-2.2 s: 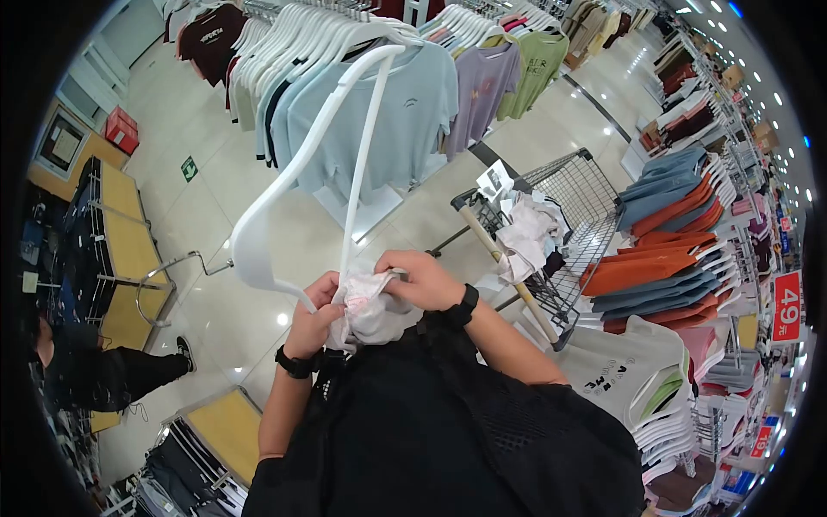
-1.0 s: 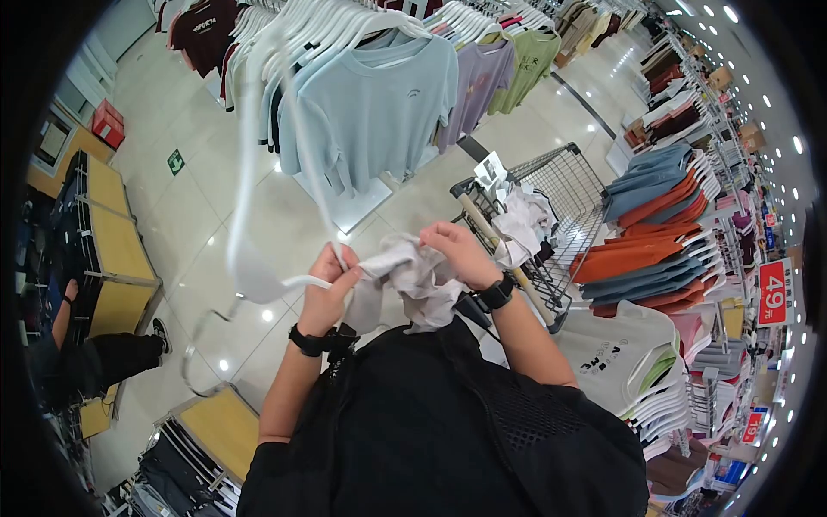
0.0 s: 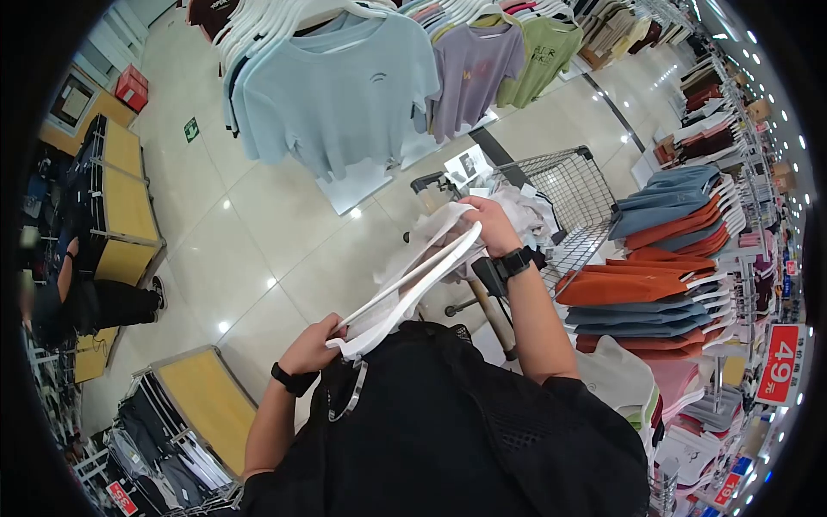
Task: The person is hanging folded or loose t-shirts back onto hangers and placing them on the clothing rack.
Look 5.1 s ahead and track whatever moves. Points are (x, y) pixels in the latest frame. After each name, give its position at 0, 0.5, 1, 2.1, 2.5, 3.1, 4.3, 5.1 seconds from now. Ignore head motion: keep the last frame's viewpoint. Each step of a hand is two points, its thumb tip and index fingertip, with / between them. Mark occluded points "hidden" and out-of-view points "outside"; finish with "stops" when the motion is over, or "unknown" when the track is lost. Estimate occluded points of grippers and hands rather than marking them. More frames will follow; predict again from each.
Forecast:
white plastic hanger: (407, 291) (442, 282) (392, 209) (253, 294) (257, 278) (279, 208) (326, 143) (253, 231)
pale t-shirt with pink print: (413, 265) (457, 261) (439, 265) (318, 296) (250, 289) (283, 227) (321, 156) (249, 247)
left hand: (341, 344)/(342, 334) (375, 332)/(376, 322) (325, 312)/(306, 291) (287, 274)/(294, 272) (201, 272)/(209, 268) (235, 229)/(234, 224) (293, 165)/(291, 165) (239, 227)/(241, 233)
right hand: (458, 207)/(452, 207) (497, 217)/(493, 216) (470, 209)/(470, 225) (309, 287)/(326, 286) (304, 290)/(321, 289) (322, 209)/(339, 207) (346, 131)/(349, 125) (246, 243)/(255, 243)

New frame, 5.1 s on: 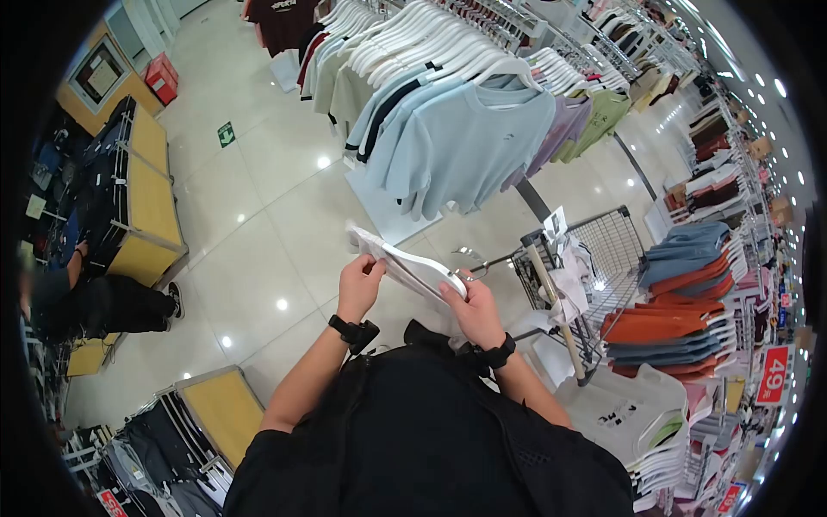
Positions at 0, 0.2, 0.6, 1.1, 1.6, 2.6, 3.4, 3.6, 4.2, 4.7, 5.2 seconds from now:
white plastic hanger: (420, 271) (424, 287) (500, 283) (555, 306) (611, 268) (593, 287) (579, 275) (585, 295) (483, 289) (454, 310) (493, 252)
pale t-shirt with pink print: (413, 287) (418, 315) (417, 321) (474, 286) (503, 319) (566, 305) (548, 322) (519, 302) (457, 324) (460, 298) (491, 269)
left hand: (384, 262)/(379, 267) (360, 266)/(368, 268) (362, 257)/(373, 256) (450, 267)/(454, 269) (480, 293)/(481, 291) (566, 322)/(560, 321) (542, 313)/(527, 327) (537, 328)/(522, 339) (415, 323)/(400, 324) (389, 323)/(372, 314) (442, 265)/(422, 259)
right hand: (440, 286)/(441, 285) (457, 303)/(456, 303) (514, 325)/(505, 319) (585, 310)/(574, 310) (622, 274)/(616, 277) (592, 282)/(588, 295) (548, 307)/(547, 309) (524, 300)/(521, 293) (518, 270)/(510, 264) (523, 284)/(520, 287) (548, 239)/(547, 245)

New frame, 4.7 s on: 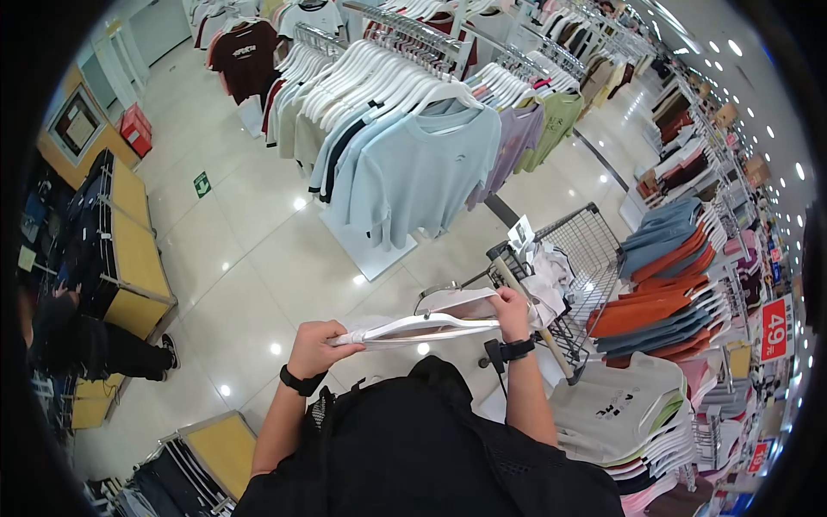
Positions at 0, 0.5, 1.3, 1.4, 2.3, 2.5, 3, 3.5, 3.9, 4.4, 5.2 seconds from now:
white plastic hanger: (420, 328) (455, 267) (471, 214) (476, 214) (498, 200) (466, 213) (430, 223) (492, 164) (466, 117) (446, 123) (439, 97)
pale t-shirt with pink print: (426, 317) (444, 295) (444, 230) (444, 232) (490, 210) (457, 221) (438, 259) (487, 209) (463, 180) (460, 156) (427, 184)
left hand: (360, 347)/(345, 341) (403, 288)/(384, 285) (447, 247)/(432, 245) (454, 246)/(442, 242) (444, 218)/(437, 195) (436, 214)/(434, 186) (397, 229)/(384, 237) (441, 188)/(445, 174) (419, 140)/(418, 134) (389, 133)/(393, 119) (311, 74)/(312, 66)
right hand: (489, 296)/(487, 299) (508, 249)/(508, 255) (460, 232)/(454, 236) (459, 225)/(453, 230) (494, 228)/(483, 220) (482, 241)/(467, 235) (512, 213)/(502, 198) (540, 180)/(538, 175) (525, 135)/(524, 128) (501, 132)/(499, 127) (470, 187)/(472, 188)

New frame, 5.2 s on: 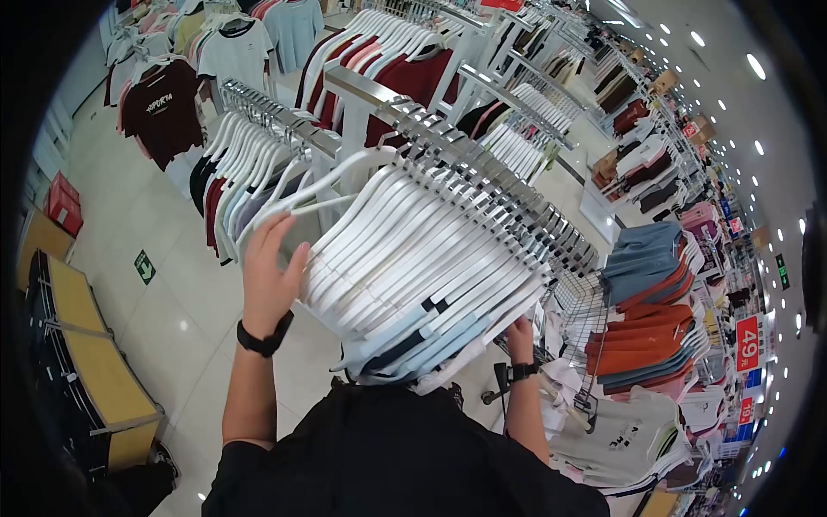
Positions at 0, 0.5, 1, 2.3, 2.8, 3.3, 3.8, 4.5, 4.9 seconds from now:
white plastic hanger: (329, 185) (333, 202) (342, 223) (469, 457) (499, 477) (539, 422) (559, 399) (589, 371) (597, 374)
pale t-shirt with small dark animal print: (619, 362) (619, 362) (619, 362) (619, 362) (619, 362) (623, 399) (582, 357) (647, 364) (651, 367)
left hand: (300, 246)/(295, 226) (293, 243)/(285, 235) (301, 256)/(292, 265) (449, 470)/(431, 473) outside/(477, 514) (524, 463)/(523, 455) (550, 445)/(545, 440) (578, 415)/(574, 404) (586, 418)/(578, 410)
right hand: (505, 315)/(503, 310) (492, 329)/(489, 324) (484, 334)/(481, 331) (586, 377)/(583, 376) (569, 383)/(569, 377) (565, 402)/(567, 401) (560, 338)/(556, 345) (592, 410)/(588, 411) (608, 417)/(601, 422)

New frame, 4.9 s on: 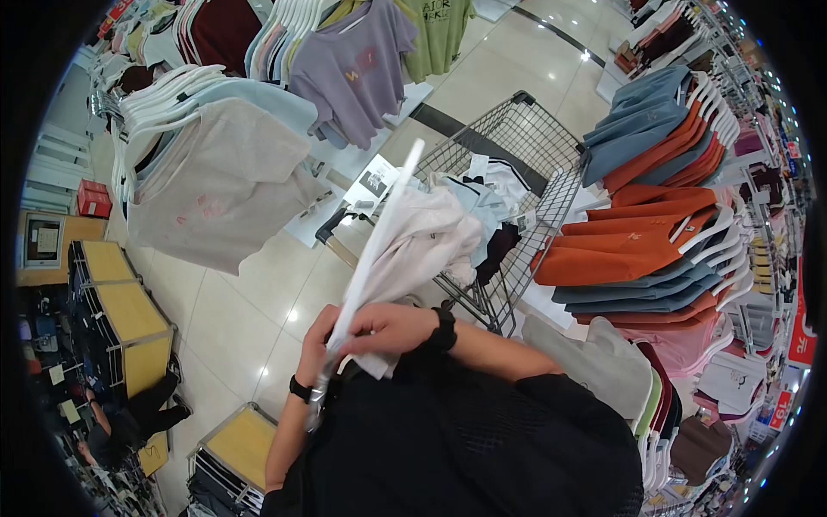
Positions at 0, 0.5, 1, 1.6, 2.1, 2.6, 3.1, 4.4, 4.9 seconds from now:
white plastic hanger: (372, 258) (254, 271) (257, 273) (256, 282) (295, 294) (303, 304) (267, 384) (185, 427) (218, 419)
pale t-shirt with small dark animal print: (411, 252) (379, 274) (384, 262) (381, 277) (380, 275) (378, 278) (299, 324) (221, 432) (263, 410)
left hand: (355, 338)/(351, 319) (299, 353)/(299, 343) (285, 346)/(281, 353) (272, 346)/(273, 355) (287, 353)/(284, 356) (294, 356)/(292, 355) (238, 419)/(234, 404) (211, 384)/(222, 382) (241, 375)/(246, 382)
right hand: (344, 348)/(353, 353) (437, 207)/(443, 204) (466, 165)/(465, 156) (488, 261)/(490, 254) (454, 262)/(456, 262) (452, 239)/(468, 239) (290, 347)/(313, 353) (216, 452)/(201, 444) (251, 442)/(244, 430)

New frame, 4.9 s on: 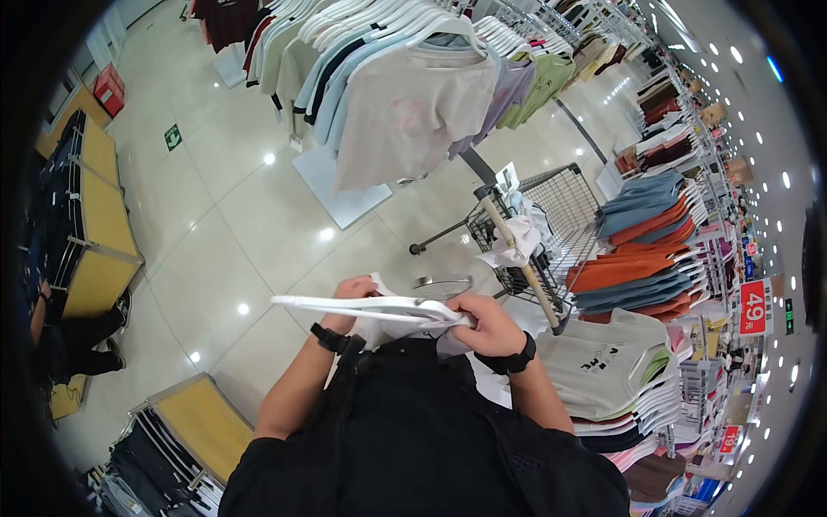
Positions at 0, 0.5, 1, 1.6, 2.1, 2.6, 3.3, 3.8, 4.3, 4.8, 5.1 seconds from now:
white plastic hanger: (381, 310) (436, 246) (478, 199) (495, 186) (450, 191) (394, 176) (427, 123) (454, 63) (442, 44) (440, 42) (433, 47)
pale t-shirt with small dark animal print: (407, 323) (444, 280) (508, 233) (503, 219) (462, 204) (386, 188) (424, 153) (446, 85) (448, 58) (437, 55) (414, 63)
left hand: (374, 283)/(375, 294) (394, 245)/(395, 251) (482, 225)/(465, 211) (439, 216)/(435, 211) (364, 205)/(360, 196) (397, 190)/(388, 171) (379, 137)/(375, 140) (408, 74)/(415, 63) (400, 63)/(403, 56) (395, 59)/(390, 51) (340, 15)/(345, 15)
right hand: (455, 331)/(448, 317) (489, 271)/(481, 265) (524, 212)/(514, 211) (539, 188)/(538, 193) (503, 192)/(496, 189) (425, 178)/(438, 181) (461, 122)/(461, 109) (491, 75)/(491, 64) (471, 37)/(471, 35) (463, 44)/(464, 38) (459, 43)/(460, 38)

